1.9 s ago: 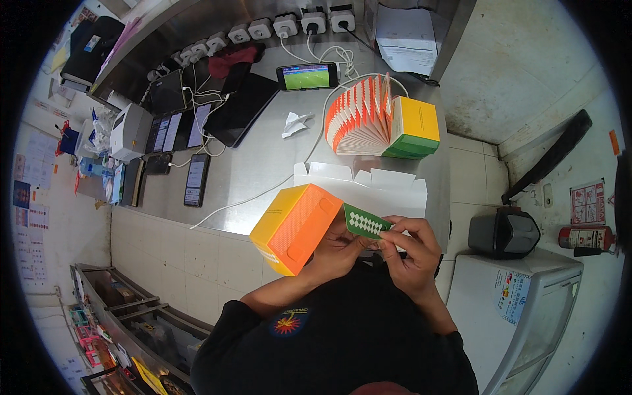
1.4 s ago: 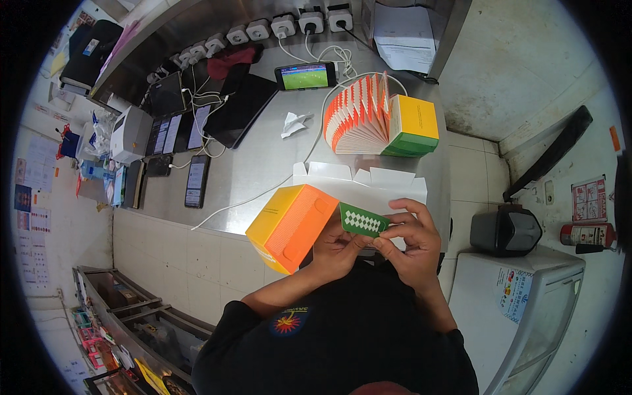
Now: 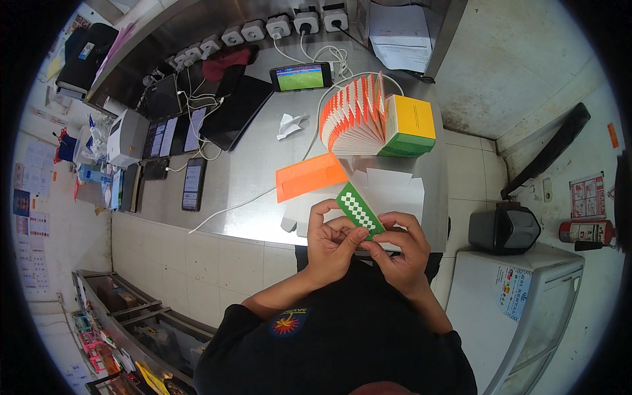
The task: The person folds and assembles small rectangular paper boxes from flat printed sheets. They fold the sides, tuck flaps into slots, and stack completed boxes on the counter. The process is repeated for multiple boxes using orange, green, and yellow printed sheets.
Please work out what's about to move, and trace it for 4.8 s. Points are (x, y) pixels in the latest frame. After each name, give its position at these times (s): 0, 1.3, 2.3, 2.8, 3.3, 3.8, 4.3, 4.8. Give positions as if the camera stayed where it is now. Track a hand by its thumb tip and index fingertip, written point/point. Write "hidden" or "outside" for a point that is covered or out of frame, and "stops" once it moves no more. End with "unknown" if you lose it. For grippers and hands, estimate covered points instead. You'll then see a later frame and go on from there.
orange, green and yellow paper box: (332, 193) (397, 266) (376, 257) (393, 233) (389, 220) (440, 105) (410, 100) (424, 97)
orange, green and yellow printed box sheet: (377, 197) (377, 197) (377, 197) (377, 197) (377, 197) (377, 197) (330, 209) (300, 213)
left hand: (361, 229)/(342, 202) (373, 261)/(372, 242) (382, 231)/(384, 226) (384, 226)/(385, 225) (378, 221)/(355, 192) (399, 244)/(399, 215) (421, 236)/(415, 226) (406, 229)/(407, 218)
right hand: (363, 245)/(376, 235) (403, 282)/(423, 260) (417, 238)/(403, 233) (426, 222)/(413, 220) (412, 238)/(393, 215) (433, 122)/(441, 116) (409, 122)/(416, 100) (458, 116)/(459, 97)

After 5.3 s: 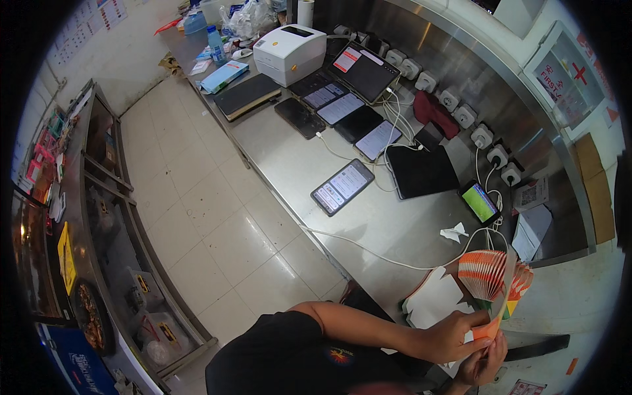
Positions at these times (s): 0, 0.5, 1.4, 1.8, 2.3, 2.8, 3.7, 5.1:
orange, green and yellow printed box sheet: (484, 311) (487, 316) (476, 313) (485, 310) (468, 318) (483, 314) (473, 311) (472, 295)
left hand: (485, 341)/(489, 329) (474, 358)/(487, 339) (471, 345)/(480, 337) (468, 341)/(476, 336) (461, 344)/(468, 335) (475, 331)/(482, 307) (463, 331)/(476, 329) (462, 350)/(473, 332)
right hand: (484, 344)/(494, 340) (462, 359)/(485, 352) (482, 349)/(481, 343) (482, 352)/(481, 345) (465, 350)/(466, 346) (461, 340)/(471, 345) (479, 340)/(487, 330) (465, 334)/(473, 335)

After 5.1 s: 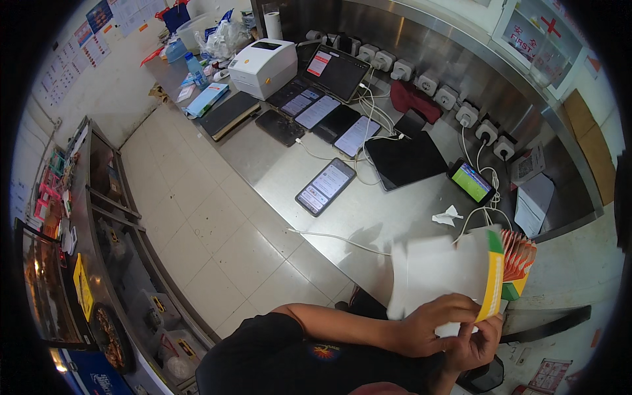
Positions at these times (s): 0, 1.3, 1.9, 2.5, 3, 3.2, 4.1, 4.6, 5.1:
orange, green and yellow printed box sheet: (449, 278) (416, 263) (409, 266) (443, 267) (426, 277) (422, 275) (401, 278) (415, 279) (412, 288)
left hand: (460, 338)/(470, 319) (448, 317)/(456, 305) (447, 314)/(451, 307) (444, 308)/(452, 301) (440, 300)/(447, 275) (432, 280)/(444, 278) (429, 300)/(433, 292) (423, 299)/(426, 295) (419, 307)/(425, 300)
right hand: (464, 321)/(473, 321) (458, 320)/(462, 315) (456, 315)/(454, 314) (443, 312)/(451, 318) (451, 317)/(461, 315) (451, 316)/(459, 314) (446, 308)/(452, 305) (449, 312)/(456, 309) (446, 313)/(453, 310)

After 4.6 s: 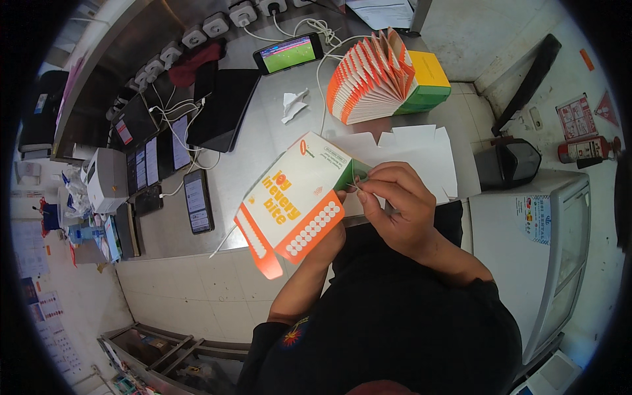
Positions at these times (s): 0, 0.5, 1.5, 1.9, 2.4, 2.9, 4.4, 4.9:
orange, green and yellow printed box sheet: (298, 200) (310, 207) (353, 154) (362, 154) (362, 165) (364, 178) (348, 193) (353, 186)
left hand: (341, 197)/(339, 192) (349, 205)/(347, 193) (329, 213)/(321, 212) (374, 223)/(362, 217) (404, 187)/(402, 179) (423, 201)/(415, 179) (364, 185)/(374, 173) (395, 195)/(400, 187)
right hand: (362, 194)/(364, 186) (367, 194)/(368, 186) (380, 226)/(389, 206) (399, 215)/(409, 204) (423, 187)/(420, 180) (422, 176)/(420, 166) (403, 206)/(401, 205) (406, 208)/(414, 195)

